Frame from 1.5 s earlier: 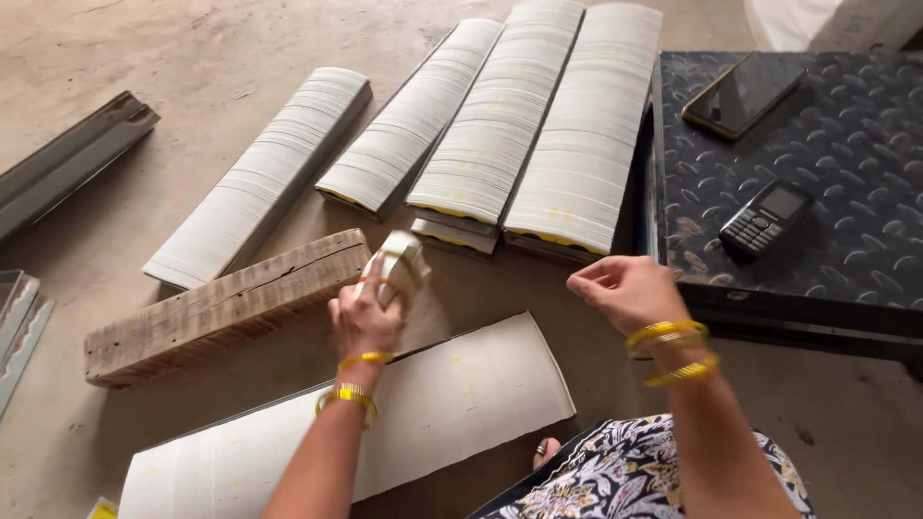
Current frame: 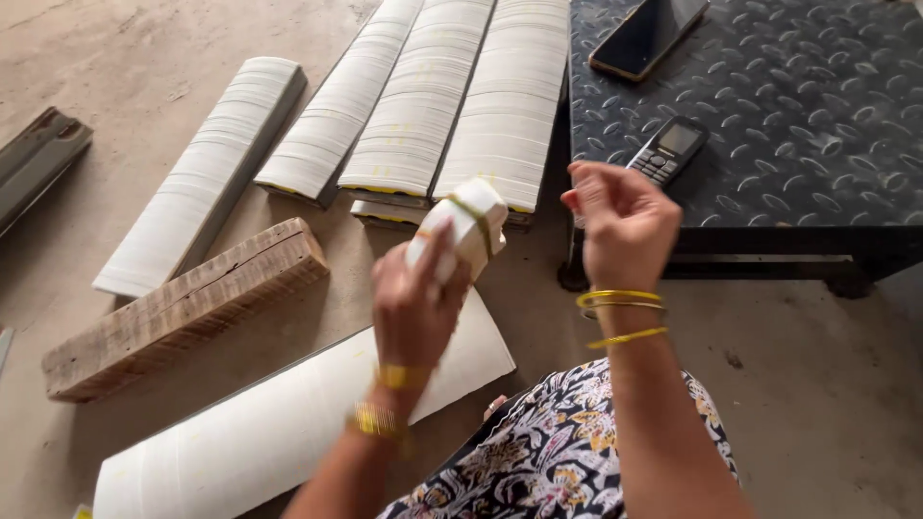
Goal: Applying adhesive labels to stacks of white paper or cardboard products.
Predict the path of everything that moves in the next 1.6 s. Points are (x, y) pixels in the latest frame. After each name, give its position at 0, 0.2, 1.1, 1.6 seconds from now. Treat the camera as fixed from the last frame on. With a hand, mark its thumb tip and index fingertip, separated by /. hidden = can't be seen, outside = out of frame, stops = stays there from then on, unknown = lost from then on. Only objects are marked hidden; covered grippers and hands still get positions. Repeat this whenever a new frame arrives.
small white block wrapped with bands: (459, 231) (509, 315) (474, 250) (505, 336)
left hand: (469, 266)/(459, 221) (508, 345)/(509, 303) (474, 279)/(470, 244) (486, 349)/(492, 314)
right hand: (586, 166)/(581, 163) (607, 155)/(601, 155) (582, 167)/(578, 169) (613, 156)/(608, 158)

